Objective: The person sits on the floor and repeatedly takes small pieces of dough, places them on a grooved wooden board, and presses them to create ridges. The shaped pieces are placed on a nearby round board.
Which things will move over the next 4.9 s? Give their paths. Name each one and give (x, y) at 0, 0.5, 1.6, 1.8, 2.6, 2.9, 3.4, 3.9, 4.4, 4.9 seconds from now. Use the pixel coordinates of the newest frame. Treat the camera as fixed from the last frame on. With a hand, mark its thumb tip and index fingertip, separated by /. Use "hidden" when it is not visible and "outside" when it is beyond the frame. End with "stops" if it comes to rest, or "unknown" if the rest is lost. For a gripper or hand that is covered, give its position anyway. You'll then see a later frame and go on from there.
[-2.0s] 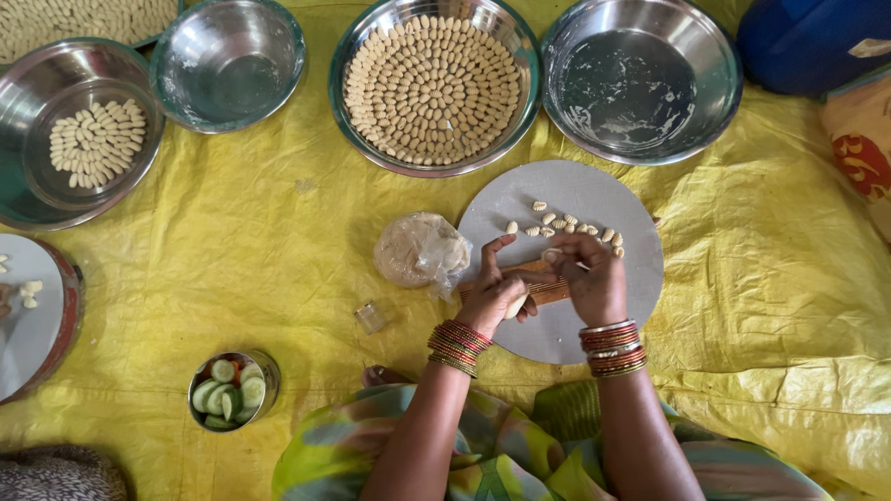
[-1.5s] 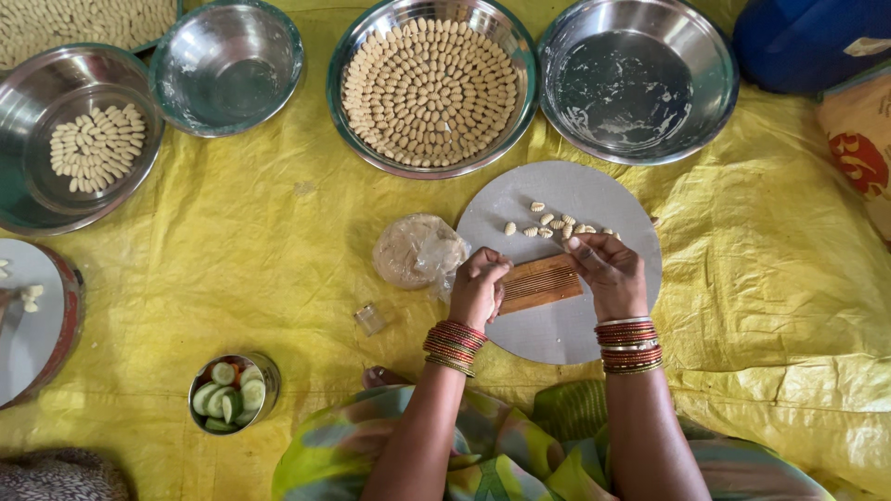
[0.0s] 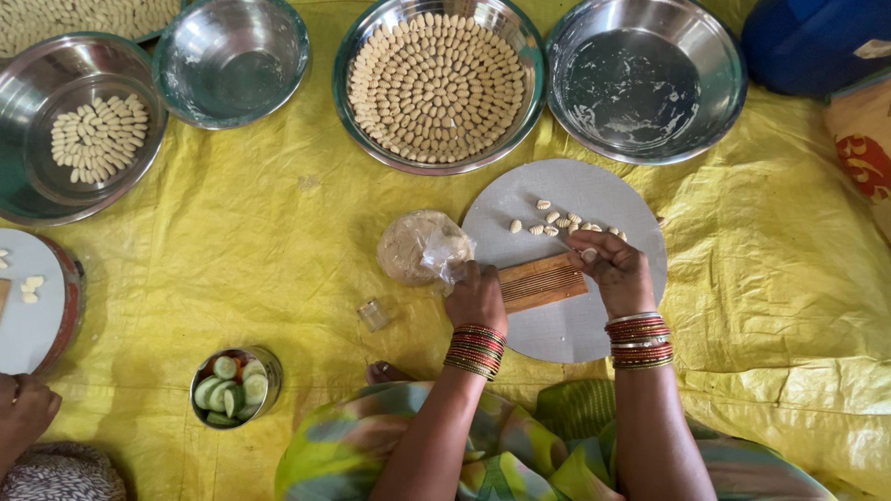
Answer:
small dough piece: (589, 253) (567, 263) (512, 290) (518, 287) (537, 283) (537, 284) (529, 286) hidden hidden hidden
left hand: (488, 294)/(486, 278) (489, 296)/(488, 283) (489, 294)/(487, 280) (489, 294)/(486, 280) (488, 291)/(485, 279) (487, 290)/(485, 278) (487, 294)/(487, 280) (486, 296)/(484, 278) (498, 249)/(503, 257) (526, 268)/(543, 265)
right hand: (581, 253)/(575, 239) (566, 266)/(565, 256) (516, 288)/(521, 278) (520, 286)/(526, 276) (544, 283)/(556, 277) (550, 281)/(555, 276) (526, 286)/(538, 276) (605, 243)/(606, 236) (534, 285)/(532, 251) (522, 294)/(517, 285)

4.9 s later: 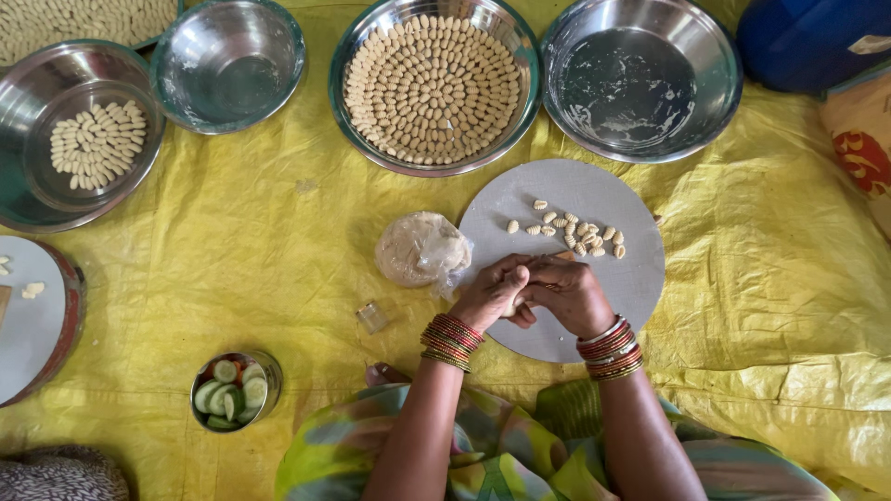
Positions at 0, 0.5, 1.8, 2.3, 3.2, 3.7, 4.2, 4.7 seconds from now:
small dough piece: hidden hidden (596, 243) (527, 271) (575, 242) (589, 239) (598, 240) (580, 254)
left hand: (524, 268)/(541, 264) (529, 267)/(544, 242) (524, 262)/(524, 284) (511, 255)/(534, 270) (521, 271)/(522, 280) (512, 262)/(508, 239) (500, 248)/(495, 270) (498, 309)/(488, 273)
right hand: (520, 293)/(515, 284) (536, 277)/(527, 271) (597, 242)/(598, 236) (536, 276)/(525, 263) (582, 244)/(586, 232) (601, 241)/(595, 229) (603, 238)/(600, 237) (582, 253)/(582, 250)

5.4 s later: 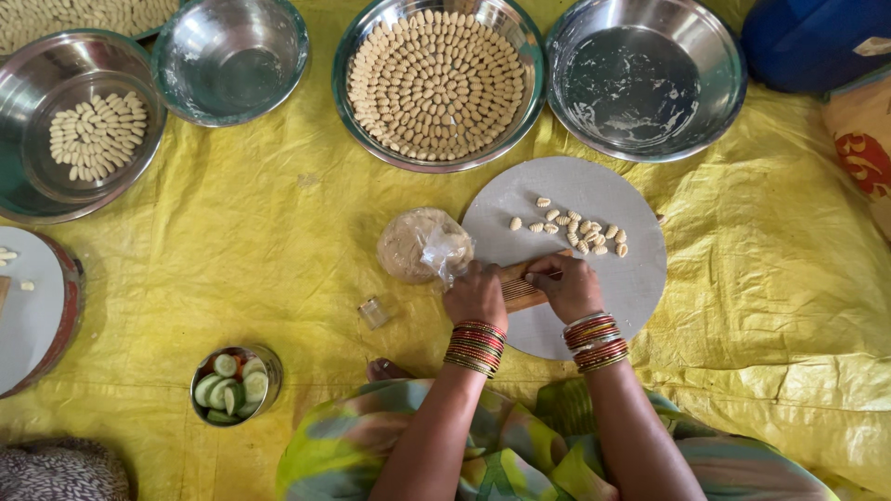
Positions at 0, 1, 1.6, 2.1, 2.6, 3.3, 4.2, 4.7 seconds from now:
small dough piece: (526, 278) (546, 274) (559, 270) (571, 269) (559, 267) (554, 254) hidden hidden
left hand: (490, 292)/(491, 279) (494, 298)/(490, 273) (492, 300)/(490, 272) (492, 299)/(491, 272) (491, 296)/(490, 273) (509, 243)/(507, 247) (512, 245)/(539, 250) (537, 260)/(543, 232)
right hand: (529, 278)/(533, 270) (548, 273)/(555, 264) (567, 269)/(576, 263) (580, 267)/(579, 258) (558, 269)/(580, 264) (557, 258)/(559, 234) (533, 274)/(527, 264) (568, 241)/(569, 229)

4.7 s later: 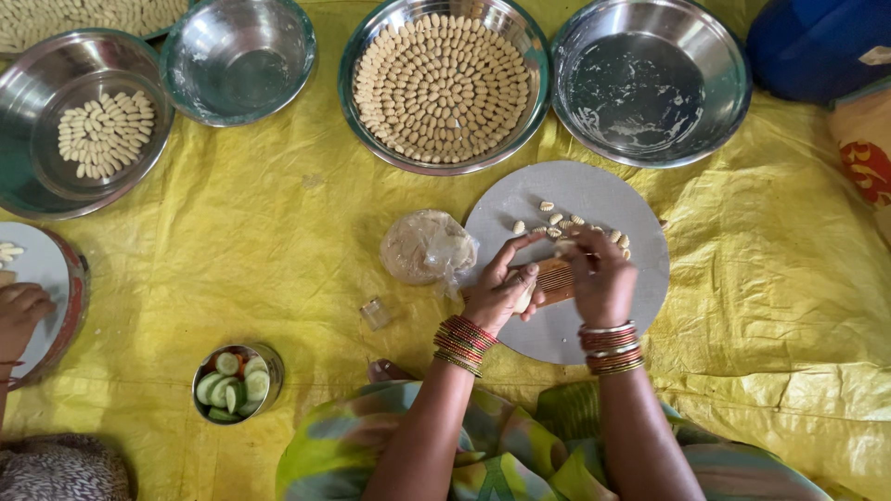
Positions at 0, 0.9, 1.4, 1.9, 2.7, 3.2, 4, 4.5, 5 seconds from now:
grooved wooden board: (547, 281) (536, 285) stops
small dough piece: (565, 248) (608, 240) (594, 243) (563, 263) (506, 293) (512, 293) (534, 288) (546, 286) (552, 284)
left hand: (538, 262)/(545, 235) (487, 292)/(482, 273) (490, 297)/(485, 278) stops
right hand: (570, 244)/(571, 232) (611, 236)/(599, 237) (602, 241)/(597, 240) (567, 264)/(562, 258) (509, 298)/(511, 285) (519, 294)/(524, 285) (538, 286)/(545, 279) (554, 283)/(556, 276) (558, 284)/(569, 280)

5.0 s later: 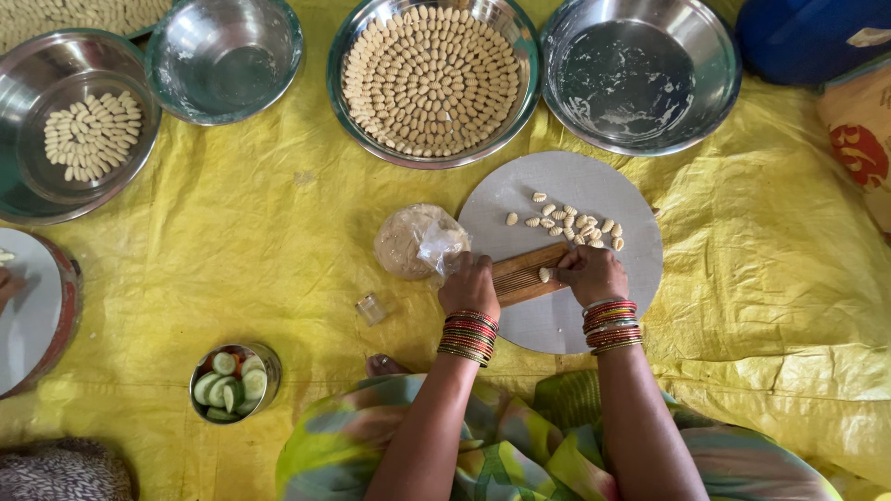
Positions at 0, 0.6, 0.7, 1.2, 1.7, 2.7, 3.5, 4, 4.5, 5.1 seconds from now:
small dough piece: (544, 274) (530, 272) (532, 273) (536, 233) stops
small dough piece: hidden hidden hidden hidden hidden hidden hidden (570, 244) (565, 249) (528, 260)
left hand: (484, 284)/(482, 266) (483, 282)/(482, 267) (482, 283)/(481, 268) (486, 285)/(481, 265) (479, 227)/(508, 240) (527, 256)/(529, 233) (499, 296)/(475, 257) (477, 274)/(480, 272) (477, 281)/(477, 273) (511, 245)/(512, 263)
right hand: (551, 275)/(562, 271) (528, 272)/(548, 260) (533, 273)/(547, 261) (558, 245)/(562, 229) (500, 297)/(495, 258) (536, 260)/(531, 250) (532, 271)/(532, 243) (575, 244)/(569, 231) (566, 247)/(566, 240) (532, 266)/(524, 252)

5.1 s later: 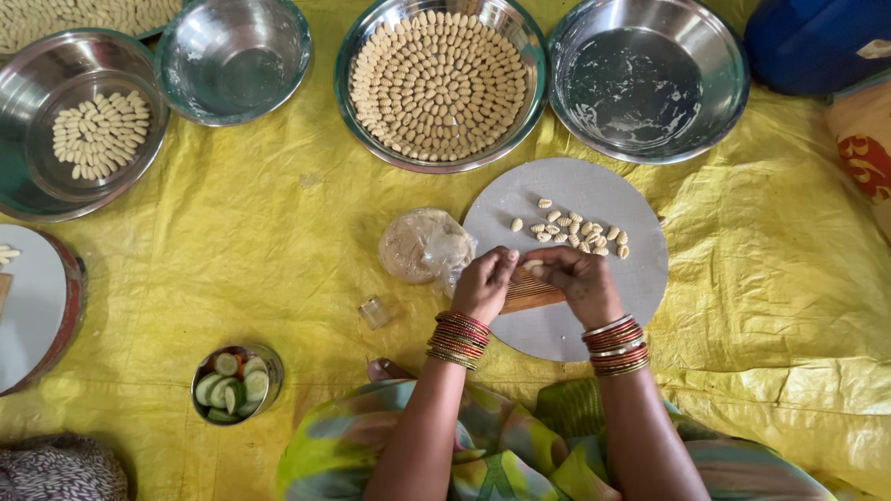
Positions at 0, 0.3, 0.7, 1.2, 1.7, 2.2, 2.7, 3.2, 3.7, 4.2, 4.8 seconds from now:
small dough piece: (533, 264) (527, 266) (534, 265) (560, 246) (574, 242) (578, 254) (505, 279) (507, 282) (508, 285) (523, 279) (531, 278)
left hand: (516, 249)/(517, 267) (515, 251)/(525, 274) (523, 260)/(523, 275) (515, 264)/(516, 273) (481, 263)/(489, 249) (494, 253)/(490, 242) (496, 279)/(473, 264) (479, 284)/(480, 268) stops
right hand: (537, 270)/(529, 256) (531, 272)/(526, 257) (527, 273)/(530, 259) (557, 251)/(561, 239) (578, 244)/(581, 234) (585, 241)/(577, 245) (521, 278)/(517, 265) (501, 284)/(501, 274) (509, 282)/(516, 272) (529, 277)/(538, 269) (551, 271)/(550, 265)

